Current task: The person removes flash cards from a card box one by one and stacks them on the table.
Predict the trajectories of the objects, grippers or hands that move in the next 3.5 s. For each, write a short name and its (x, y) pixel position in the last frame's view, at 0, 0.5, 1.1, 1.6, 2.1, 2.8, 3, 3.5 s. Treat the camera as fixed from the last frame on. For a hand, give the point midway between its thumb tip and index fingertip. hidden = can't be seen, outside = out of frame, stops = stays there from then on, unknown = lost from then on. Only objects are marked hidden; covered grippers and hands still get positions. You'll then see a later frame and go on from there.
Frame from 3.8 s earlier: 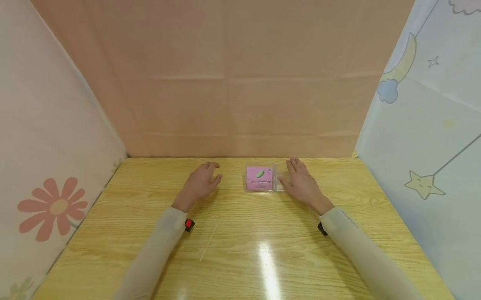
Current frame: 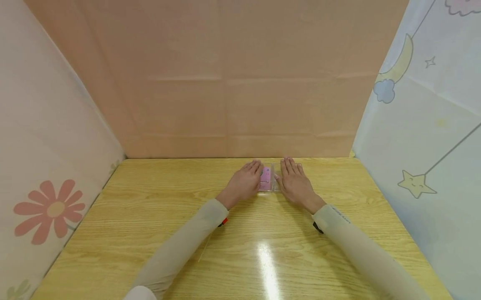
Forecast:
left hand: (266, 173) (267, 175) (268, 177) (267, 177) (268, 177) (266, 174) (262, 172) (255, 173)

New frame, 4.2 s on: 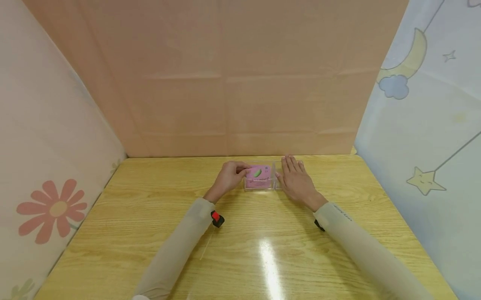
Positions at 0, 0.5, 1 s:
left hand: (254, 171) (252, 168) (247, 163)

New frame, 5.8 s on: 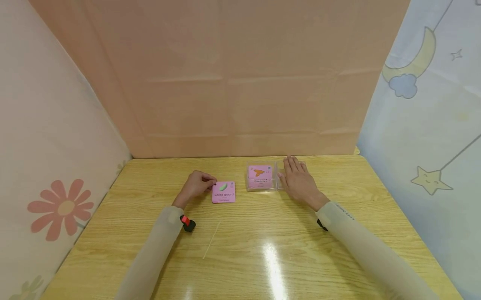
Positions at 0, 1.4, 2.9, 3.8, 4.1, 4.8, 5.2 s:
left hand: (218, 183) (218, 183) (232, 175) (239, 169) (241, 168) (250, 167) (255, 169)

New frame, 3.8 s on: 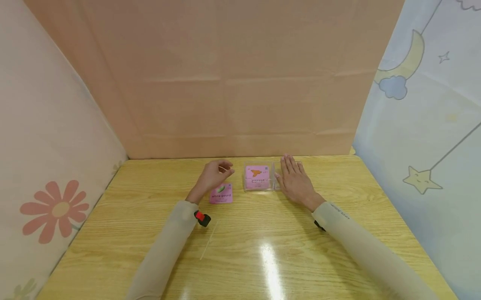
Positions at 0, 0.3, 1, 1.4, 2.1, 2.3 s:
left hand: (236, 170) (238, 168) (247, 167) (253, 170) (259, 172) (261, 176)

